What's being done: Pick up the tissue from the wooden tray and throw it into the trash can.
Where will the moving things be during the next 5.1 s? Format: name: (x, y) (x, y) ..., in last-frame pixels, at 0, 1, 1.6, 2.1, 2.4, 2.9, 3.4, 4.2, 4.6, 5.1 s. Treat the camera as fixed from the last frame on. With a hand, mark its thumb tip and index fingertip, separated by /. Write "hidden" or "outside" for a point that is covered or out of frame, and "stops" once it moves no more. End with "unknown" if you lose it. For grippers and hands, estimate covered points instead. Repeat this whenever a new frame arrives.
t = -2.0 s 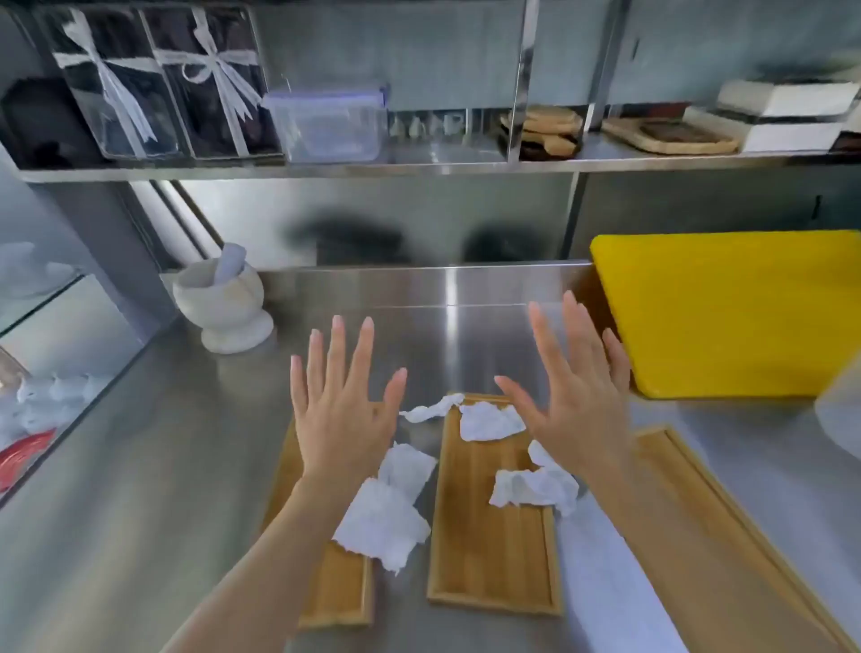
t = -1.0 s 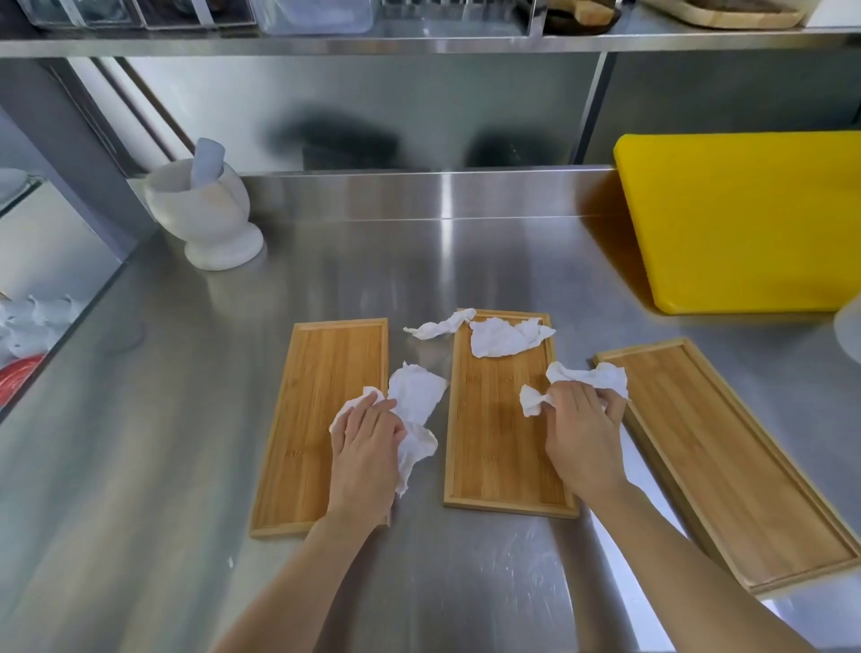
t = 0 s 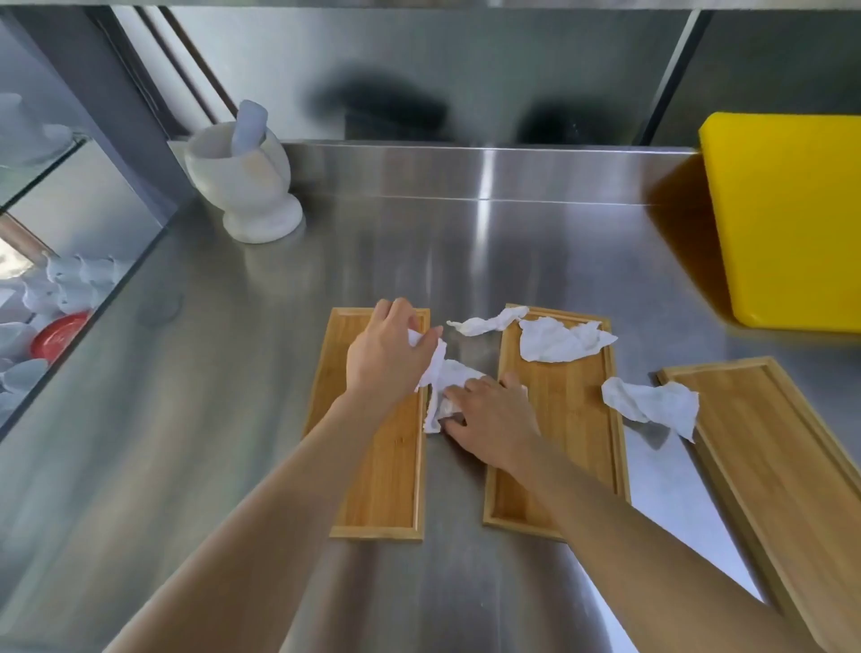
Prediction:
crumpled white tissue: (451, 386) (560, 381) hidden hidden hidden hidden hidden hidden hidden hidden
crumpled white tissue: (562, 341) (562, 341) (583, 336) (570, 339) (584, 319) (685, 369) outside outside outside outside
crumpled white tissue: (654, 404) (654, 404) (647, 390) (636, 399) (692, 412) outside outside outside outside outside
left hand: (435, 320)/(410, 321) (456, 315)/(460, 322) (581, 323)/(550, 301) (532, 358)/(538, 356) (548, 344)/(555, 362) (638, 382)/(624, 407) outside outside outside outside
right hand: (442, 407)/(445, 384) (554, 380)/(548, 368) (602, 389)/(639, 370) (621, 399)/(629, 406) (683, 392)/(684, 396) outside outside outside outside outside

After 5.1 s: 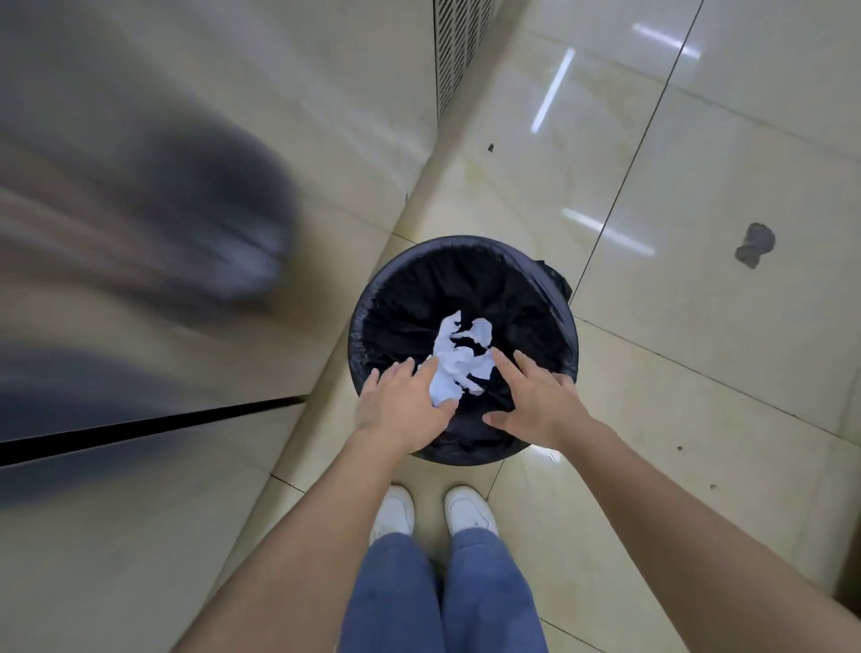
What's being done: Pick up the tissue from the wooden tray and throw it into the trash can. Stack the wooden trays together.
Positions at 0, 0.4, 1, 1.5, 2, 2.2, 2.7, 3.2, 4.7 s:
left hand: (453, 392)/(434, 347) (387, 212)/(344, 189) unknown
right hand: (482, 408)/(492, 341) (463, 191)/(481, 95) unknown

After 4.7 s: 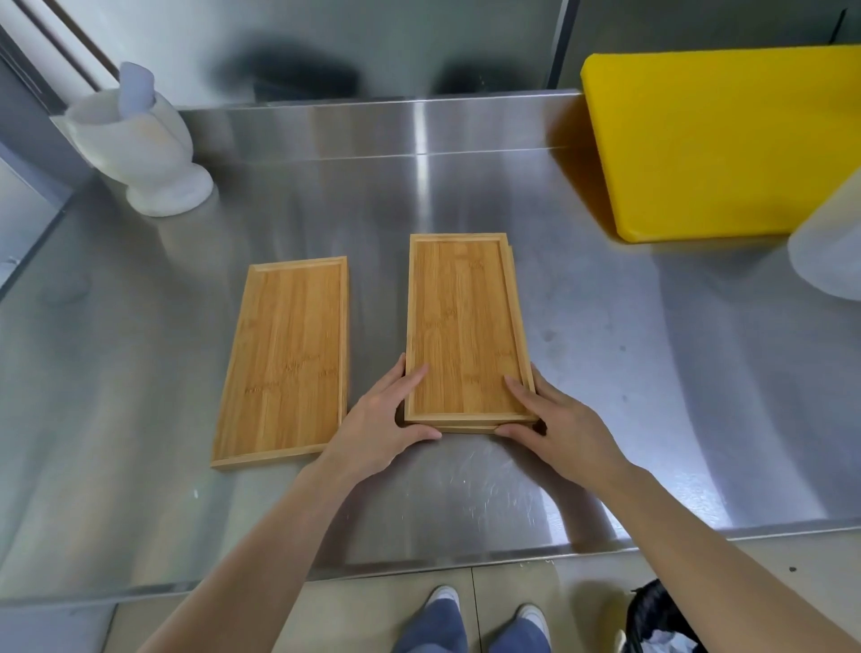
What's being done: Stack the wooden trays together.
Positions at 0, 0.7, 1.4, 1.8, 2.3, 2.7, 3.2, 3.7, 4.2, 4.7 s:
rectangular wooden tray: (465, 324) (468, 326) (474, 328) (474, 328) (474, 328) (474, 328) (474, 328) (474, 328) (474, 328) (475, 416)
rectangular wooden tray: (287, 358) (287, 358) (287, 358) (268, 367) (279, 369) (404, 291) (461, 316) stops
left hand: (443, 427)/(427, 355) (440, 427)/(427, 355) (259, 389)/(210, 374) (268, 405)/(237, 395) (236, 386)/(253, 405) (354, 315)/(366, 332) (409, 328)/(404, 343) (420, 342)/(407, 376) (440, 428)/(412, 348) (420, 427)/(412, 342)
right hand: (498, 420)/(504, 367) (500, 413)/(511, 397) (360, 414)/(368, 375) (296, 414)/(342, 376) (342, 383)/(342, 396) (470, 331)/(470, 343) (525, 361)/(524, 365) (525, 363)/(532, 363) (506, 422)/(517, 354) (503, 416)/(515, 353)

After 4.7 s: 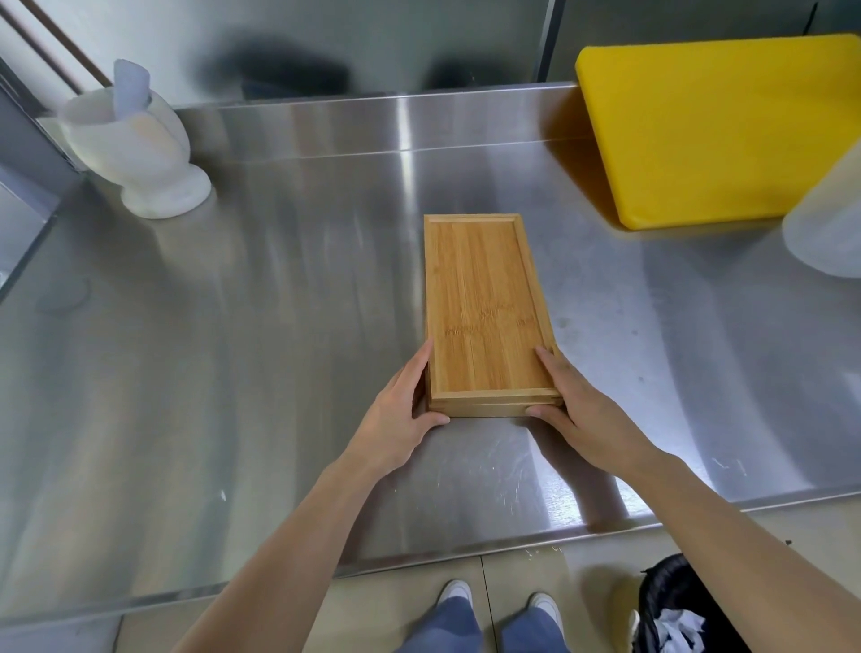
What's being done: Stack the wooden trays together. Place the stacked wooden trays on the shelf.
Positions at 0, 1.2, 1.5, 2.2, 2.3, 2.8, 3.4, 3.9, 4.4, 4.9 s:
rectangular wooden tray: (495, 404) (494, 405) (493, 404) (488, 404) (489, 404) (485, 406) (473, 407) (472, 406) (472, 404) (465, 340)
rectangular wooden tray: (495, 412) (489, 413) (490, 413) (490, 409) (492, 408) (493, 408) (478, 405) (477, 402) (472, 403) (475, 308)
rectangular wooden tray: (484, 304) (484, 304) (484, 305) (485, 303) (486, 304) (484, 303) (478, 298) (475, 299) (474, 301) (456, 228)
left hand: (444, 417)/(433, 333) (441, 407)/(410, 334) (447, 412)/(418, 335) (448, 365)/(449, 357) (433, 319)/(436, 342) (423, 310)/(432, 343) (434, 314)/(415, 345) (445, 313)/(427, 346) (428, 319)/(410, 350) (404, 259)/(388, 231)
right hand: (528, 401)/(535, 340) (520, 406)/(535, 344) (518, 407)/(534, 342) (529, 371)/(530, 358) (551, 338)/(537, 362) (540, 329)/(543, 362) (537, 332)/(518, 351) (529, 340)/(512, 330) (521, 352)/(512, 324) (515, 262)/(505, 249)

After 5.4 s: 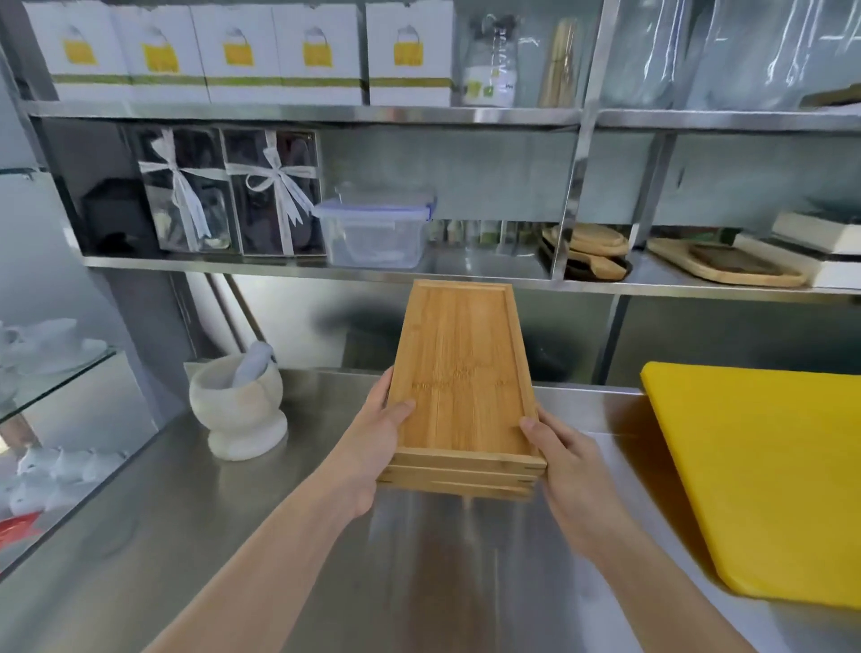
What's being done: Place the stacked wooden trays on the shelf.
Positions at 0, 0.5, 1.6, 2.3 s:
rectangular wooden tray: (460, 475) (476, 312) (470, 285) (474, 266)
rectangular wooden tray: (457, 490) (475, 323) (470, 296) (474, 276)
rectangular wooden tray: (464, 369) (476, 255) (470, 249) (471, 239)
left hand: (408, 390)/(417, 363) (442, 267)/(440, 261) (446, 281)/(445, 266) (449, 263)/(442, 248)
right hand: (520, 409)/(509, 394) (515, 270)/(503, 275) (498, 283)/(509, 263) (502, 262)/(512, 257)

